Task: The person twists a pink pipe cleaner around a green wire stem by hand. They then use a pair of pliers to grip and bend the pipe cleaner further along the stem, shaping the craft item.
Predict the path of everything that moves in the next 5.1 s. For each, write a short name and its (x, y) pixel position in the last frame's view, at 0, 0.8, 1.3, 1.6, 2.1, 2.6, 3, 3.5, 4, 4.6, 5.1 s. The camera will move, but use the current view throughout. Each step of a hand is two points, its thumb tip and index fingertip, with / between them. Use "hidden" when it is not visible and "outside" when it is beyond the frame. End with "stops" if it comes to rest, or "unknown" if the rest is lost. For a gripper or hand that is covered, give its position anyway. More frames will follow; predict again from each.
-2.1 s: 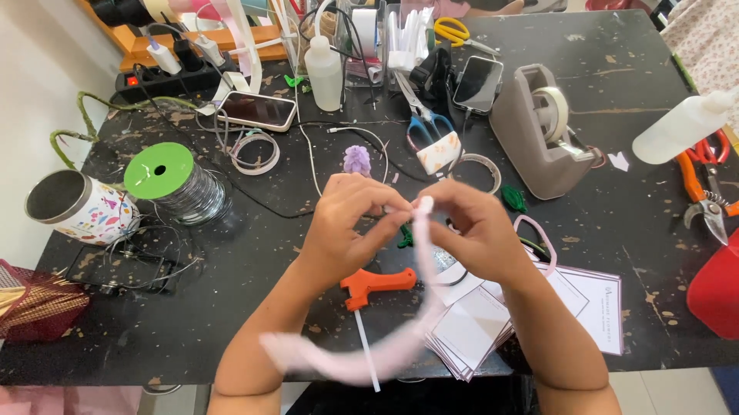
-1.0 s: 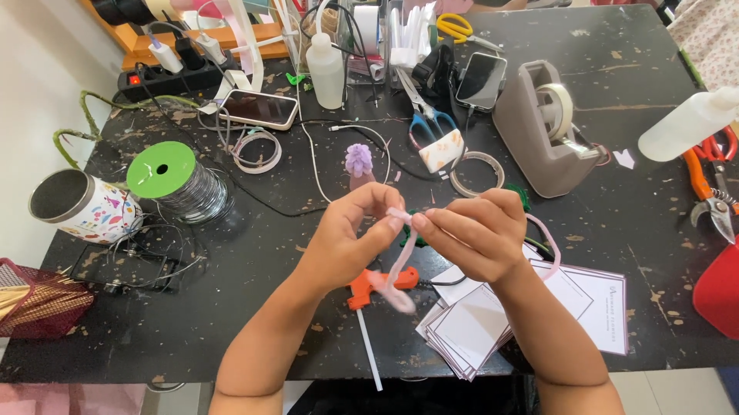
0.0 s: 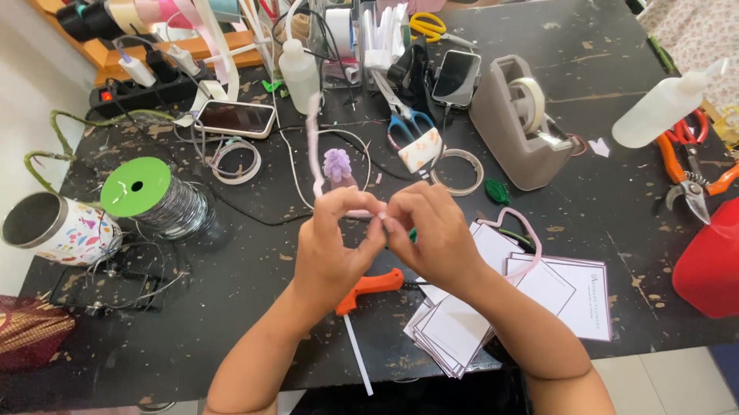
long pink pipe cleaner: (318, 179) (362, 218) (315, 190) (361, 236) (364, 243) (371, 239) (378, 232) (381, 229) (298, 178) (294, 174) (272, 170)
left hand: (377, 217)/(364, 199) (392, 215)/(386, 209) (394, 231)/(388, 230) (395, 241)/(387, 244) (393, 245)/(386, 252) (402, 242)/(397, 246) (397, 238)/(395, 232) (397, 236)/(396, 220) (395, 232)/(393, 223) (386, 220)/(385, 220) (381, 237)/(381, 237)
right hand: (385, 214)/(389, 215) (408, 200)/(402, 204) (396, 226)/(399, 218) (397, 227)/(395, 228) (430, 226)/(407, 215) (407, 228)/(391, 213) (414, 223)/(399, 191) (410, 215)/(409, 203) (402, 224)/(402, 195) (392, 224)/(400, 225) (395, 245)/(395, 245)

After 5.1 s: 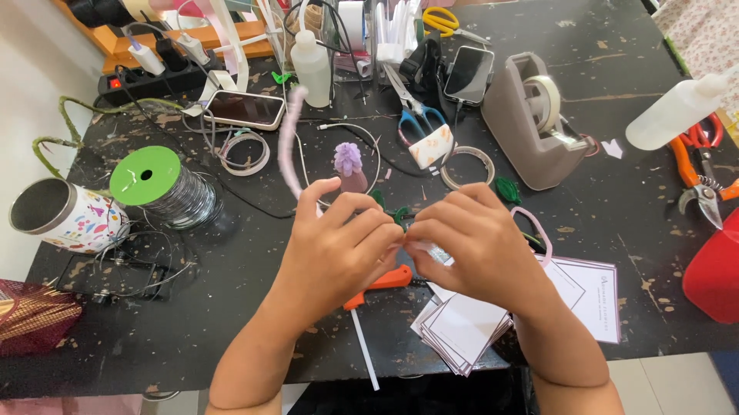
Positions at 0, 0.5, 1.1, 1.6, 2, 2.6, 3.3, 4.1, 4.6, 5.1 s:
long pink pipe cleaner: (286, 161) (278, 146) (272, 174) (262, 163) (218, 214) (331, 308) (310, 262) (325, 175) (295, 153) (238, 186)
short curved pink pipe cleaner: (540, 231) (540, 231) (540, 231) (540, 231) (540, 231) (540, 231) (540, 231) (540, 231) (540, 231) (513, 261)
black and green pliers: (532, 242) (532, 242) (532, 242) (532, 242) (532, 242) (532, 242) (532, 242) (527, 238) (499, 243) (492, 220)
left hand: (395, 233)/(395, 233) (424, 255)/(413, 234) (411, 232)/(408, 224) (404, 224)/(406, 221) (399, 227)/(401, 226) (403, 238)/(401, 238) (406, 228)/(400, 224) (319, 237)/(300, 225) (304, 238)/(311, 240) (315, 233)/(293, 207)
right hand: (409, 241)/(409, 241) (431, 230)/(437, 224) (421, 231)/(422, 228) (417, 225)/(412, 227) (411, 229)/(410, 229) (410, 243)/(417, 241) (410, 225)/(406, 230) (525, 247)/(524, 233) (506, 262)/(503, 242) (498, 235)/(497, 214)

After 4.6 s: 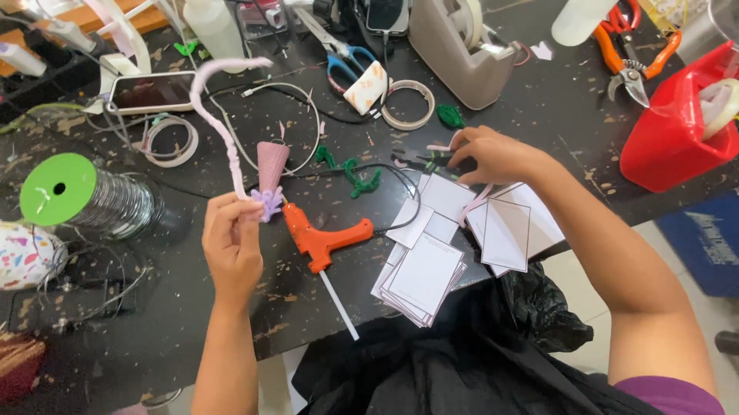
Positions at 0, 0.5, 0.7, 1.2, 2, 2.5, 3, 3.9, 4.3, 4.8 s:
long pink pipe cleaner: (210, 119) (166, 171) (136, 167) (127, 184) (490, 151) (487, 192) (528, 153) (499, 149) (500, 171) (502, 176)
short curved pink pipe cleaner: (479, 196) (468, 173) (475, 156) (449, 69) (472, 65) stops
black and green pliers: (450, 168) (441, 148) (441, 117) (467, 49) (483, 238) (445, 262) (439, 260) stops
left hand: (249, 207)/(258, 208) (266, 202)/(235, 181) (225, 196)/(201, 181) (227, 196)/(197, 178) (362, 201)/(409, 188) (366, 218)/(405, 214) (358, 207)/(389, 203) (369, 216)/(396, 191) (371, 224)/(398, 207) (371, 226)/(397, 207)
right hand: (460, 184)/(454, 166) (450, 161)/(445, 141) (445, 133)/(446, 112) (454, 65)/(457, 53) (482, 298)/(451, 228) (438, 314)/(414, 250) (435, 307)/(409, 250) (436, 305)/(408, 249) (435, 311)/(409, 265) (434, 294)/(416, 266)

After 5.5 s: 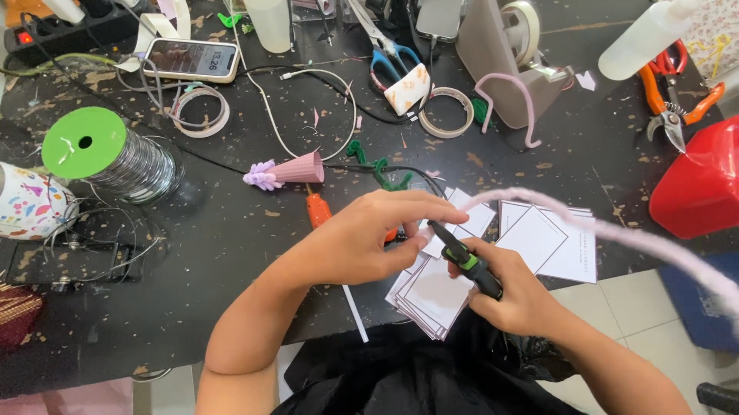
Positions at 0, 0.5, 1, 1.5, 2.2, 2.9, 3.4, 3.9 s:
long pink pipe cleaner: (566, 214) (575, 224) (547, 175) (446, 163) (446, 163) (517, 55) (561, 165) (521, 179)
black and green pliers: (470, 265) (467, 264) (486, 255) (530, 262) (558, 278) (500, 162) (549, 177) (549, 177)
left hand: (424, 234)/(464, 221) (430, 243)/(466, 226) (413, 221)/(450, 186) (367, 169)/(378, 157) (388, 133)/(383, 110) (389, 124)/(381, 95) (399, 142)/(412, 111) (399, 138)/(412, 134)
right hand: (481, 297)/(453, 273) (459, 276)/(455, 276) (490, 286)/(460, 247) (514, 286)/(503, 258) (541, 291)/(533, 258) (490, 178)/(514, 149) (449, 123)/(438, 113) (441, 129)/(432, 111)

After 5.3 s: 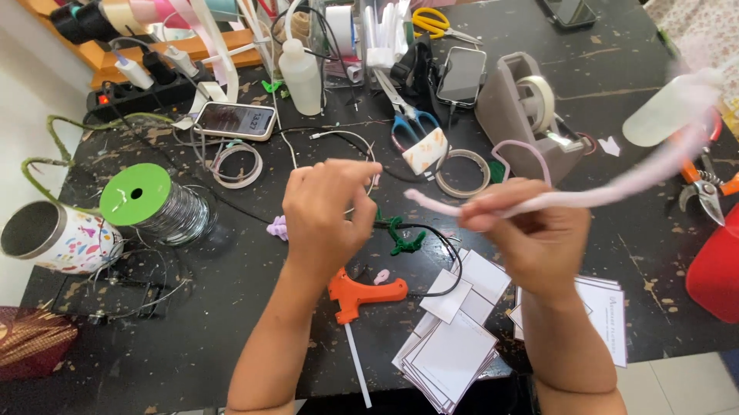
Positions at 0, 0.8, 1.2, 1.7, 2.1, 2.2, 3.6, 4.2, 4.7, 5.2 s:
long pink pipe cleaner: (583, 198) (567, 160) (561, 234) (547, 270) (540, 285) (532, 275) (549, 216) (549, 209) (513, 223) (525, 184)
left hand: (355, 185)/(382, 167) (412, 228)/(401, 205) (398, 234)/(393, 226) (395, 225)/(388, 216) (392, 228)/(390, 221) (395, 228)/(395, 222) (422, 256)/(412, 261) (423, 250)/(411, 254) (414, 233)/(397, 230) (405, 219)/(412, 217)
right hand: (464, 215)/(471, 204) (488, 210)/(486, 197) (443, 212)/(445, 202) (456, 209)/(451, 215) (467, 216)/(455, 237) (465, 222)/(466, 226) (424, 231)/(436, 210) (425, 222)/(434, 201) (421, 218)/(435, 207) (428, 215)/(435, 196)

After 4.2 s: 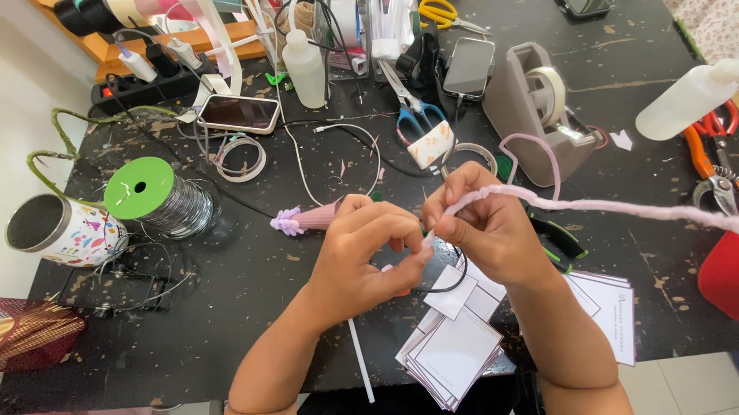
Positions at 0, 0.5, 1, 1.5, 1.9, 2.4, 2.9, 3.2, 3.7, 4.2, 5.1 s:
long pink pipe cleaner: (560, 205) (522, 220) (536, 179) (525, 280) (543, 220) (551, 312) (551, 263) (502, 198) (565, 185) (565, 180) (565, 266)
left hand: (429, 248)/(417, 251) (419, 229)/(402, 226) (410, 216)/(418, 213) (388, 200)/(390, 205) (414, 235)/(414, 226) (378, 216)/(391, 217) (415, 225)/(412, 216) (414, 221)/(424, 211) (423, 227)/(423, 206) (404, 225)/(422, 228) (419, 234)/(424, 223)
right hand: (431, 218)/(440, 197) (427, 214)/(441, 202) (434, 211)/(442, 191) (410, 269)/(421, 273) (436, 245)/(461, 236) (415, 247)/(416, 250) (419, 232)/(443, 212) (432, 227)/(444, 220) (440, 225)/(449, 212) (449, 235)/(460, 224) (440, 235)/(450, 229)

